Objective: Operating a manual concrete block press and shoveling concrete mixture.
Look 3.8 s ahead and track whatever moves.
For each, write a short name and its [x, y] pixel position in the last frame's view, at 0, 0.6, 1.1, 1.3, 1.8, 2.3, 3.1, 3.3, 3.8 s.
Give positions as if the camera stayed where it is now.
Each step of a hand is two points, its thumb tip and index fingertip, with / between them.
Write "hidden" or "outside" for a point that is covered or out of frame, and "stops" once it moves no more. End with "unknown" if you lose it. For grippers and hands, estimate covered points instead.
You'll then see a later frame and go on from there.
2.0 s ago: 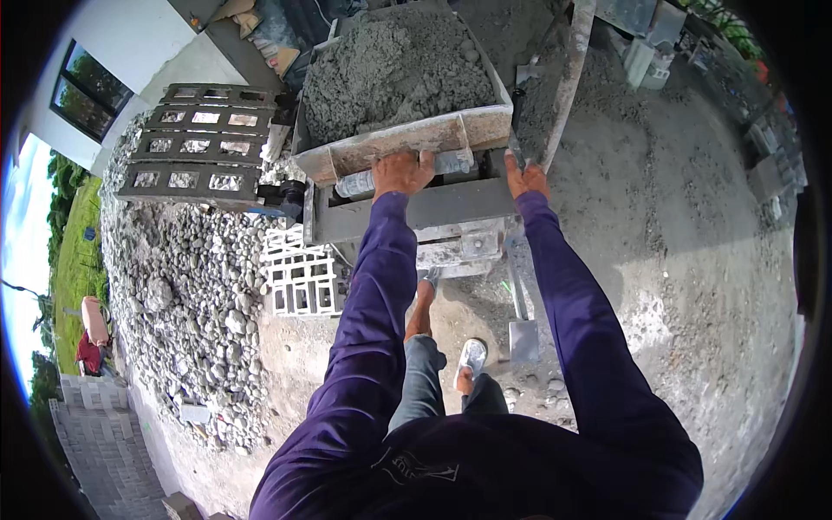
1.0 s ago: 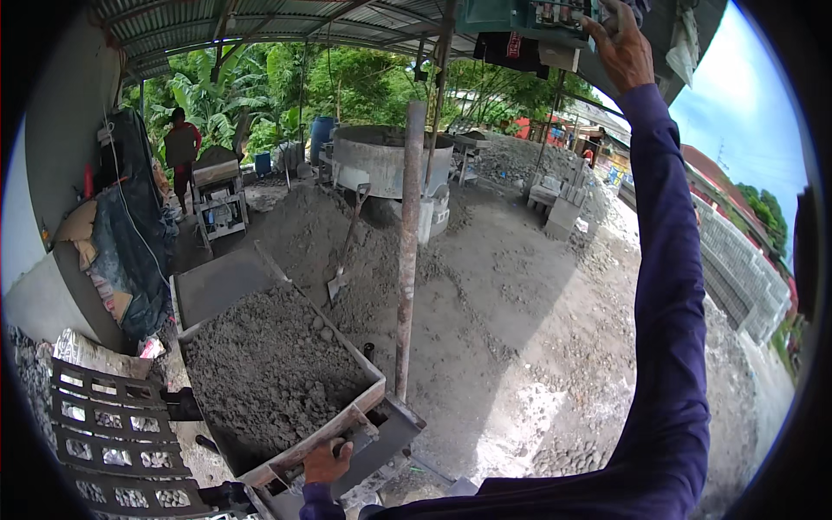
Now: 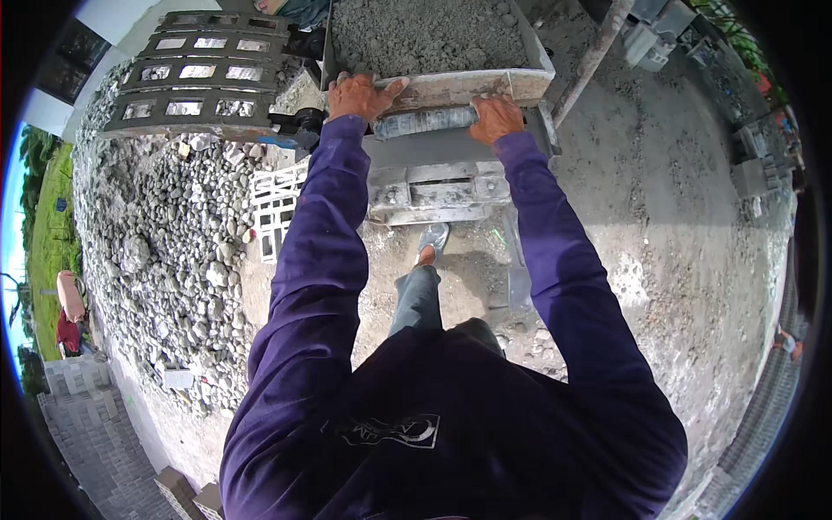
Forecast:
metal concrete feed box with handle: [435, 52] [431, 47] [425, 7] [434, 20] [438, 66] [424, 6] [443, 57] [447, 73] [442, 73]
left hand: [410, 85]/[370, 81] [396, 73]/[364, 74] [396, 27]/[360, 30] [406, 48]/[365, 51] [404, 128]/[370, 129] [392, 19]/[364, 19] [406, 121]/[365, 115] [412, 142]/[373, 139] [396, 138]/[362, 135]
right hand: [473, 130]/[475, 105] [464, 123]/[473, 102] [456, 57]/[455, 51] [468, 88]/[466, 82] [476, 169]/[476, 154] [456, 51]/[450, 36] [475, 162]/[474, 155] [481, 188]/[483, 182] [466, 177]/[465, 162]

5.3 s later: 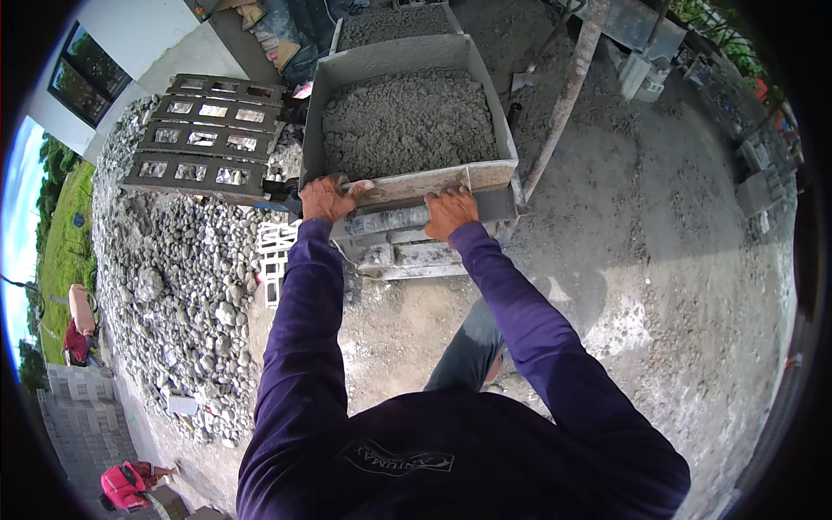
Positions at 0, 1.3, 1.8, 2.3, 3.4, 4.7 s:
metal concrete feed box with handle: [407, 126] [394, 45] [401, 117] [407, 139] [405, 150] [399, 85]
left hand: [370, 187]/[339, 181] [369, 66]/[344, 73] [368, 184]/[343, 181] [368, 211]/[346, 213] [376, 216]/[348, 202] [370, 134]/[344, 135]
right hand: [436, 223]/[433, 202] [421, 93]/[418, 83] [437, 222]/[439, 210] [440, 250]/[439, 232] [443, 257]/[444, 247] [432, 166]/[433, 162]

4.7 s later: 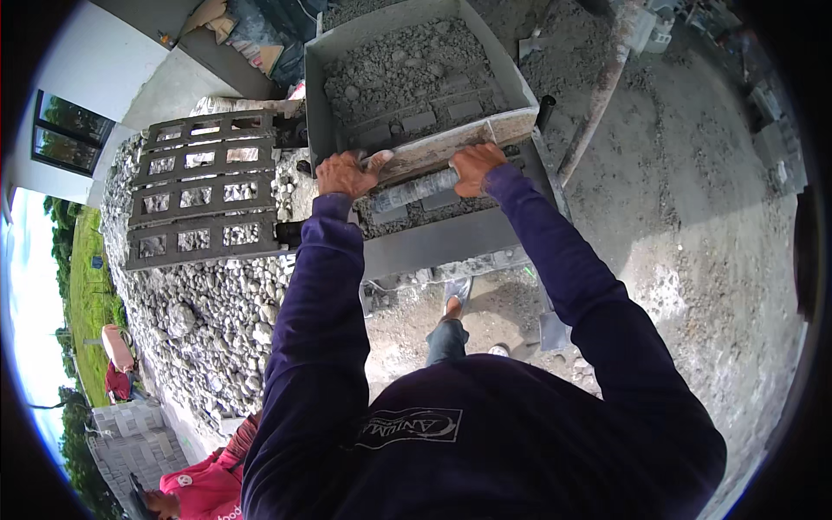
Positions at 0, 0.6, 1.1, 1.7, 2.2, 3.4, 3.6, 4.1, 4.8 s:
metal concrete feed box with handle: [416, 91] [446, 170] [451, 152] [447, 150] [435, 144] [408, 89] [406, 55] [419, 102] [435, 138]
left hand: [393, 158]/[361, 157] [424, 239]/[404, 225] [462, 215]/[462, 210] [461, 193]/[470, 171] [454, 185]/[454, 178] [377, 134]/[352, 137] [376, 84]/[352, 91] [391, 170]/[359, 170] [395, 218]/[370, 222]
right hand: [470, 184]/[470, 177] [484, 287]/[480, 269] [472, 282]/[473, 273] [474, 267]/[473, 254] [474, 261]/[470, 242] [457, 159]/[455, 143] [449, 105]/[440, 87] [476, 196]/[476, 186] [475, 247]/[473, 230]

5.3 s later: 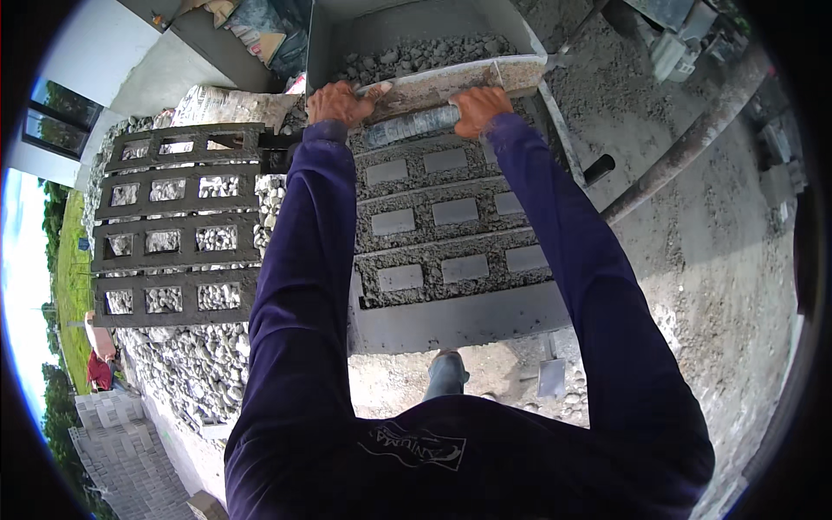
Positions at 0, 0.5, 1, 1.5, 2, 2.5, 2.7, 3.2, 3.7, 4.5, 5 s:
metal concrete feed box with handle: [422, 52] [464, 258] [460, 226] [431, 57] [462, 267] [459, 237] [467, 222] [474, 216] [470, 210] [485, 207] [465, 222]
left hand: [389, 91]/[350, 98] [431, 374]/[394, 354] [419, 332]/[387, 326] [387, 87]/[351, 91] [438, 383]/[393, 355] [378, 298]/[377, 287] [386, 296]/[388, 287] [433, 281]/[443, 267] [419, 245]/[413, 224] [215, 299]/[224, 277] [423, 344]/[389, 328]
right hand: [470, 124]/[465, 111] [513, 388]/[511, 372] [511, 352]/[511, 335] [473, 118]/[465, 102] [514, 381]/[509, 362] [497, 354]/[492, 332] [494, 355]/[491, 335] [489, 348]/[491, 330] [494, 336]/[491, 317] [502, 330]/[499, 306] [502, 356]/[505, 336]

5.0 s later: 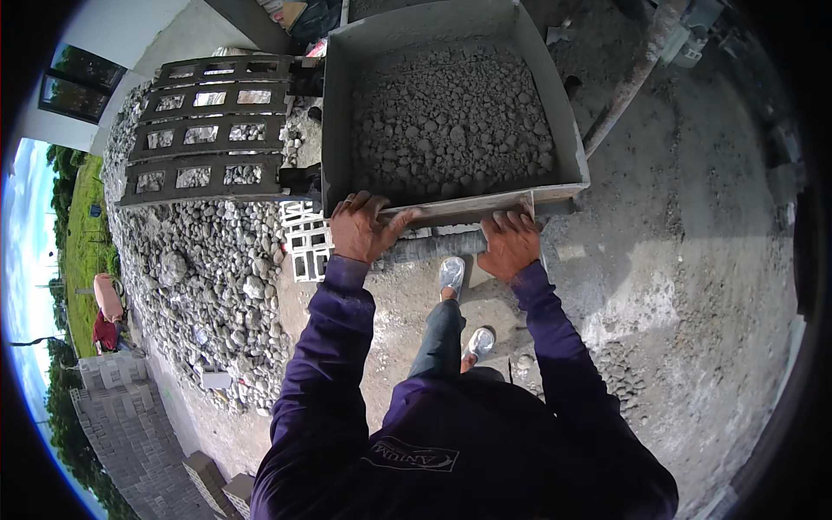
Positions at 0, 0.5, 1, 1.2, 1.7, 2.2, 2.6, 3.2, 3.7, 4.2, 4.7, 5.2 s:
metal concrete feed box with handle: [449, 117] [416, 13] [429, 73] [445, 154] [436, 100] [417, 1] [434, 120] [436, 102] [414, 4] [438, 150] [436, 124] [410, 12]
left hand: [413, 215]/[384, 202] [402, 52]/[375, 52] [413, 153]/[383, 152] [424, 261]/[396, 249] [415, 186]/[385, 189] [402, 30]/[373, 38] [422, 206]/[388, 204] [418, 192]/[386, 194] [402, 28]/[372, 36] [426, 227]/[394, 222] [423, 216]/[390, 216] [402, 30]/[373, 36]
right hand: [487, 247]/[489, 226] [468, 83]/[462, 66] [489, 191]/[487, 183] [497, 287]/[494, 270] [486, 227]/[489, 208] [463, 59]/[460, 51] [494, 237]/[492, 222] [491, 230]/[489, 209] [463, 55]/[457, 43] [498, 264]/[496, 246] [500, 243]/[498, 226] [467, 58]/[462, 44]

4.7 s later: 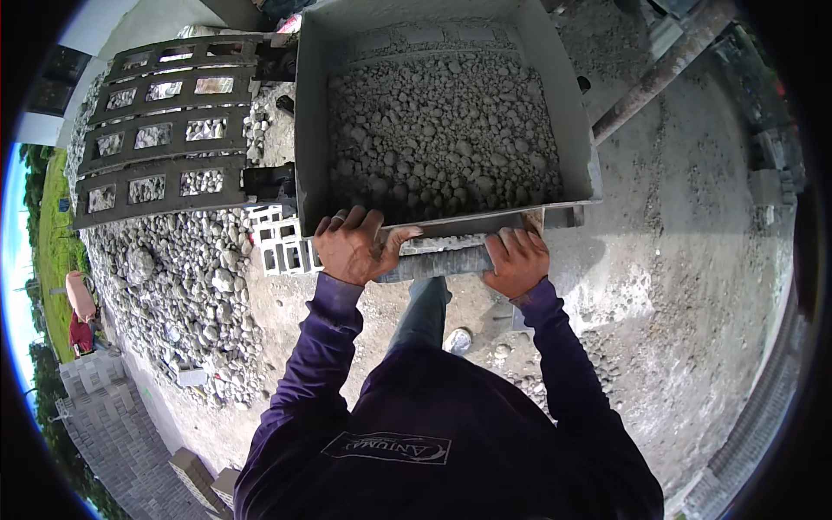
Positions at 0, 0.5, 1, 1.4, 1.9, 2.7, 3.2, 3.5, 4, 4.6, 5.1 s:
metal concrete feed box with handle: [442, 123] outside [438, 97] [443, 138] [441, 137] [435, 99] outside outside outside stops
hinged slotted metal press plate: [166, 127] [166, 127] [166, 127] [166, 127] [166, 127] [166, 127] [166, 127] [166, 127] [169, 147] [391, 8] [427, 110]
left hand: [413, 225]/[374, 223] [394, 4]/[358, 9] [416, 184]/[372, 178] [422, 221]/[378, 211] [421, 221]/[378, 206] [406, 175]/[368, 173] [388, 10]/[366, 13] [252, 25]/[261, 19] [80, 234]/[85, 224] [502, 68]/[449, 32] [544, 104]/[521, 98]
right hand: [495, 252]/[494, 235] [465, 40]/[460, 24] [496, 228]/[491, 212] [494, 247]/[488, 220] [492, 247]/[488, 220] [480, 220]/[487, 196] [463, 56]/[457, 39] [460, 14]/[455, 2] [344, 204]/[330, 190] [556, 290]/[558, 281] [567, 232]/[569, 225]

